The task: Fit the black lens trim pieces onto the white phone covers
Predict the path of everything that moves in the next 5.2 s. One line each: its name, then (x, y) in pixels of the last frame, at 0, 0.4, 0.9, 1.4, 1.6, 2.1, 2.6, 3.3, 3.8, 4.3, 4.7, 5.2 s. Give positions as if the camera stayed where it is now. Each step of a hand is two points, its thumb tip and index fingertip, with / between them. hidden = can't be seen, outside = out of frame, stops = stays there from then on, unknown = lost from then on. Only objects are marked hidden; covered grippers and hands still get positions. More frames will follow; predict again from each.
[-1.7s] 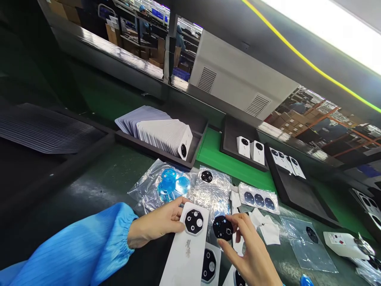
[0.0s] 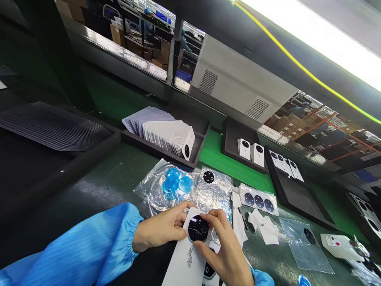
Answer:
white phone cover: (189, 256) (188, 257) (184, 257) (179, 259) (178, 260) (179, 258) (173, 268) (174, 267) (175, 273) (180, 269) (181, 270) (181, 258)
black lens trim piece: (198, 228) (198, 229) (196, 229) (193, 231) (193, 232) (193, 231) (191, 231) (193, 237) (188, 247) (192, 239) (193, 240) (196, 229)
left hand: (187, 240)/(199, 214) (186, 240)/(198, 214) (192, 238)/(200, 215) (193, 225)/(196, 209) (191, 224)/(195, 205) (197, 219)/(195, 203) (197, 246)/(196, 210) (192, 246)/(198, 206) (197, 228)/(186, 230) (197, 223)/(187, 227) (196, 227)/(185, 229) (198, 241)/(196, 227)
right hand: (201, 239)/(198, 218) (202, 239)/(198, 218) (196, 240)/(197, 219) (186, 249)/(195, 224) (182, 249)/(194, 225) (207, 223)/(206, 214) (204, 231)/(200, 221) (200, 231)/(201, 238) (197, 230)/(204, 248) (196, 225)/(200, 236) (200, 225)/(200, 238) (199, 234)/(195, 222)

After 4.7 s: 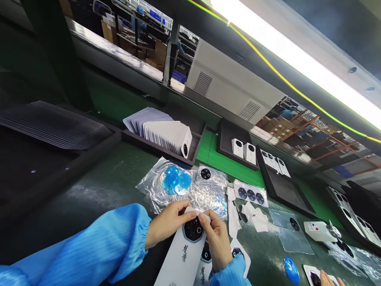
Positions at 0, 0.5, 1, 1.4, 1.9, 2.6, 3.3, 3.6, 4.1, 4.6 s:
white phone cover: (184, 253) (184, 243) (185, 250) (185, 254) (195, 129) (187, 141) stops
black lens trim piece: (193, 228) (196, 218) (192, 225) (186, 231) (188, 138) (186, 148) (186, 151) stops
white phone cover: (203, 270) (203, 270) (203, 270) (203, 270) (203, 270) (203, 270) (204, 279) (204, 277) (210, 272) (200, 245)
black lens trim piece: (205, 173) (205, 173) (205, 173) (205, 173) (205, 173) (205, 173) (205, 175) (205, 174) (206, 173) (224, 181)
left hand: (197, 215)/(186, 218) (199, 225)/(197, 215) (201, 210)/(191, 214) (197, 221)/(194, 219) (187, 137)/(191, 134) (192, 151)/(188, 157) (196, 266)/(205, 243) (196, 270)/(207, 239) (198, 274)/(213, 247) (201, 228)/(199, 206)
right hand: (200, 212)/(200, 224) (201, 219)/(195, 212) (201, 219)/(192, 221) (193, 222)/(197, 235) (234, 212)/(231, 209) (209, 179)/(210, 177) (203, 173)/(205, 167) (202, 174)/(203, 168) (204, 174)/(205, 169) (221, 186)/(223, 178)

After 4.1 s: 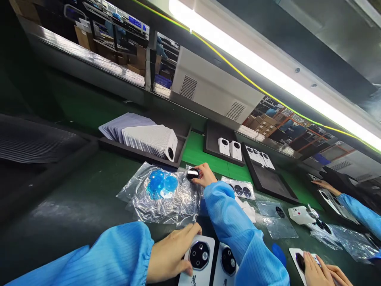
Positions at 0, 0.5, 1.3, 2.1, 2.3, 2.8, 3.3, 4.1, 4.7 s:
white phone cover: (196, 269) (184, 242) (181, 205) (181, 209) (181, 209) (180, 209) (180, 208) (191, 208) (193, 208)
black lens trim piece: (192, 173) (209, 178) (206, 193) stops
left hand: (185, 274)/(200, 244) (185, 226)/(185, 206) (181, 197)/(184, 187) (180, 199)/(184, 188) (180, 199)/(185, 188) (181, 199)/(185, 189) (181, 199)/(186, 188) (184, 207)/(179, 200) (185, 203)/(180, 200)
right hand: (190, 174)/(191, 169) (206, 183)/(208, 175) (206, 198)/(205, 187) (205, 201)/(203, 190) (205, 202)/(203, 190) (204, 202)/(201, 191) (204, 202)/(201, 191) (207, 199)/(205, 189) (207, 200)/(204, 190)

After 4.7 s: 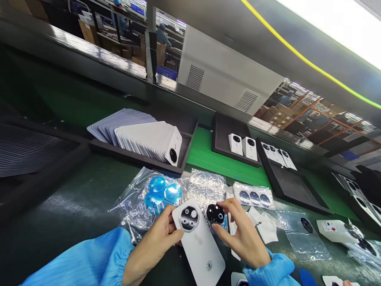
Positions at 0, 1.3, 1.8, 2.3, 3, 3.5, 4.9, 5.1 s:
white phone cover: (199, 243) (191, 261) (189, 263) (187, 264) (181, 266) (179, 268) (178, 268) (175, 269)
black lens trim piece: (215, 214) (198, 230) (196, 232) (196, 232) (191, 232) stops
left hand: (190, 229)/(183, 219) (193, 236)/(193, 222) (192, 235)/(194, 226) (191, 236)/(194, 224) (191, 222)/(186, 225) (191, 223)/(187, 225) (192, 224)/(187, 219) (194, 242)/(188, 217)
right hand: (219, 221)/(214, 207) (206, 243)/(200, 221) (202, 243)/(195, 221) (201, 245)/(194, 223) (197, 244)/(189, 218) (192, 244)/(191, 220) (200, 233)/(199, 230) (199, 234)/(200, 233)

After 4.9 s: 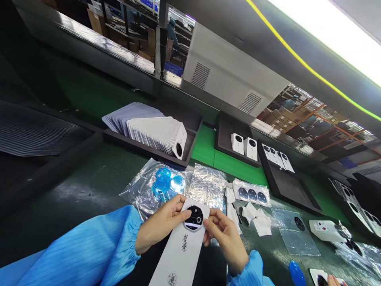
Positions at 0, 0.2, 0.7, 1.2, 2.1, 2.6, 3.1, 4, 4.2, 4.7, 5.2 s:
white phone cover: (183, 245) (180, 246) (177, 248) (180, 251) (175, 249) (170, 247) (171, 250) (168, 239) (169, 237) (165, 244) (179, 236)
black lens trim piece: (193, 218) (192, 217) (191, 219) (193, 226) (195, 223) (196, 226) (196, 227) (191, 230) (191, 224) (189, 228) (192, 209)
left hand: (197, 210)/(191, 207) (198, 225)/(192, 205) (199, 227)/(193, 208) (195, 221)/(194, 212) (197, 231)/(195, 219) (198, 231)/(197, 221) (196, 234)/(200, 225) (189, 217)/(195, 218) (189, 212)/(195, 211) (188, 218)/(192, 219) (195, 199)/(187, 201)
right hand: (204, 217)/(201, 217) (204, 217)/(202, 219) (201, 219)/(199, 220) (201, 219)/(203, 231) (204, 217)/(200, 212) (211, 218)/(205, 227) (211, 218)/(205, 225) (197, 231)/(201, 237) (200, 218)/(202, 229) (193, 211)/(204, 226) (196, 217)/(193, 217)

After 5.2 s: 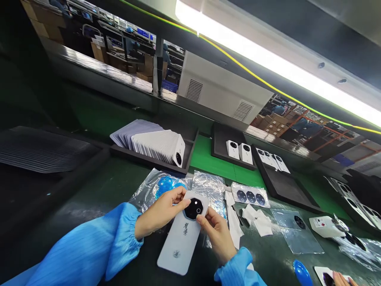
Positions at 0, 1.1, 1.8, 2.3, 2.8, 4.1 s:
white phone cover: (183, 233) (182, 237) (177, 241) (191, 230) (192, 222) (190, 241)
black lens trim piece: (193, 208) (188, 213) (185, 216) (197, 202) (199, 198) (183, 217)
left hand: (195, 198)/(188, 202) (190, 204)/(179, 210) (189, 206)/(177, 209) (199, 205)/(195, 199) (195, 207)/(197, 196) (193, 212)/(201, 200)
right hand: (197, 213)/(194, 217) (193, 208)/(202, 218) (187, 204)/(198, 215) (200, 211)/(199, 219) (203, 206)/(203, 217) (187, 221)/(198, 228)

